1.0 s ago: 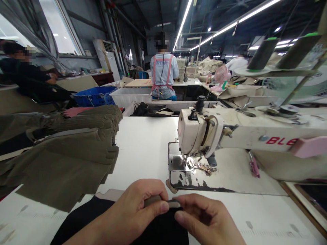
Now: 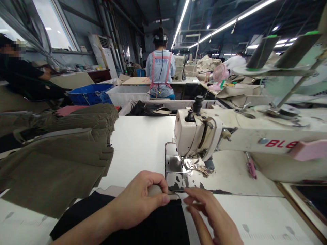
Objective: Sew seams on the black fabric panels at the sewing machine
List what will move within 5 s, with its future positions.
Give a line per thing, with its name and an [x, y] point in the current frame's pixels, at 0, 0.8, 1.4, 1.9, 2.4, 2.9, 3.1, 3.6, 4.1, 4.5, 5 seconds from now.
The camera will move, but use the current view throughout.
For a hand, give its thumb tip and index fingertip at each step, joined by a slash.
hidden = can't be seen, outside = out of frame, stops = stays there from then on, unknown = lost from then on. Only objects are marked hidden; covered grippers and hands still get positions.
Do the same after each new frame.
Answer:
black fabric panel with beige edge: [123, 225] [152, 182] [153, 180] [145, 183] [147, 181] [145, 181] [145, 181] [146, 181] [147, 180] [141, 175] [142, 163]

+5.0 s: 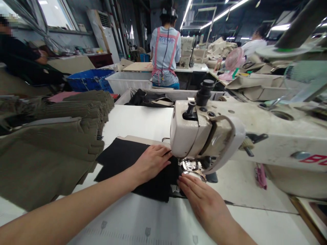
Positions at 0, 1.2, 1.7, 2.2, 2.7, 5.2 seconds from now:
black fabric panel with beige edge: [132, 162] [146, 194] [150, 204] [153, 201] [153, 198] [155, 153]
left hand: [169, 162]/[171, 158] [174, 217]/[186, 213] [176, 172]/[176, 176] unknown
right hand: [189, 192]/[176, 182] [179, 190]/[187, 200] [179, 205]/[176, 182] [179, 203]/[177, 187] [184, 240]/[180, 225] [186, 202]/[175, 194]

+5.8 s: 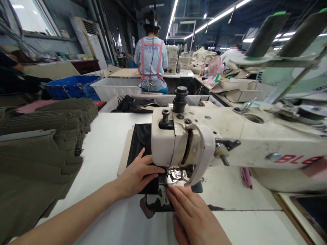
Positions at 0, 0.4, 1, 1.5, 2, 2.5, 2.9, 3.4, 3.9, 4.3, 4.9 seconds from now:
black fabric panel with beige edge: [141, 150] [126, 191] [119, 190] [118, 187] [119, 183] [118, 177] [117, 174] [118, 170] [118, 169] [117, 169] [115, 171]
left hand: [155, 171]/[163, 172] [149, 208]/[156, 187] [170, 185]/[172, 185] [163, 178]/[164, 182] [162, 176]/[164, 179] unknown
right hand: [182, 215]/[164, 194] outside/[173, 221] [169, 207]/[165, 199] [179, 212]/[166, 190] [178, 207]/[165, 184] [181, 204]/[165, 185] [181, 221]/[166, 201] [182, 216]/[163, 190] [186, 213]/[167, 187] [187, 212]/[169, 185] [185, 206]/[168, 186]

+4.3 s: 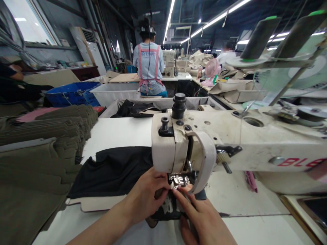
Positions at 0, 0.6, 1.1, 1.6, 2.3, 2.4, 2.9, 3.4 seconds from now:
black fabric panel with beige edge: [118, 177] [116, 179] [117, 174] [117, 171] [106, 181] [110, 184] [142, 225] [135, 209]
left hand: [164, 191]/[171, 193] [163, 191]/[172, 192] [165, 175]/[171, 175] [165, 180]/[168, 183] [144, 201]/[142, 200] [146, 211]/[145, 219] outside outside
right hand: [192, 220]/[172, 191] [189, 214]/[171, 193] [190, 209]/[174, 188] [190, 210]/[174, 190] [191, 216]/[174, 201] [189, 229]/[172, 215] outside/[166, 236] outside/[160, 242]

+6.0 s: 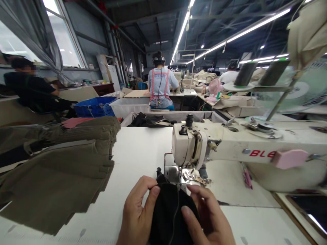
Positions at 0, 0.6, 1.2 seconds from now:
black fabric panel with beige edge: [171, 214] [170, 217] [151, 217]
left hand: [159, 186]/[162, 194] [155, 195]/[153, 216] [150, 184]/[147, 188]
right hand: [184, 206]/[186, 195] [186, 200]/[181, 209] [170, 200]/[167, 216]

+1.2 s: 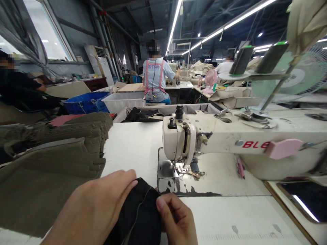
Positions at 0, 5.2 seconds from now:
black fabric panel with beige edge: [138, 218] [144, 197]
left hand: [136, 183]/[135, 187] [132, 186]/[130, 175]
right hand: [159, 198]/[157, 213] [165, 192]/[166, 176]

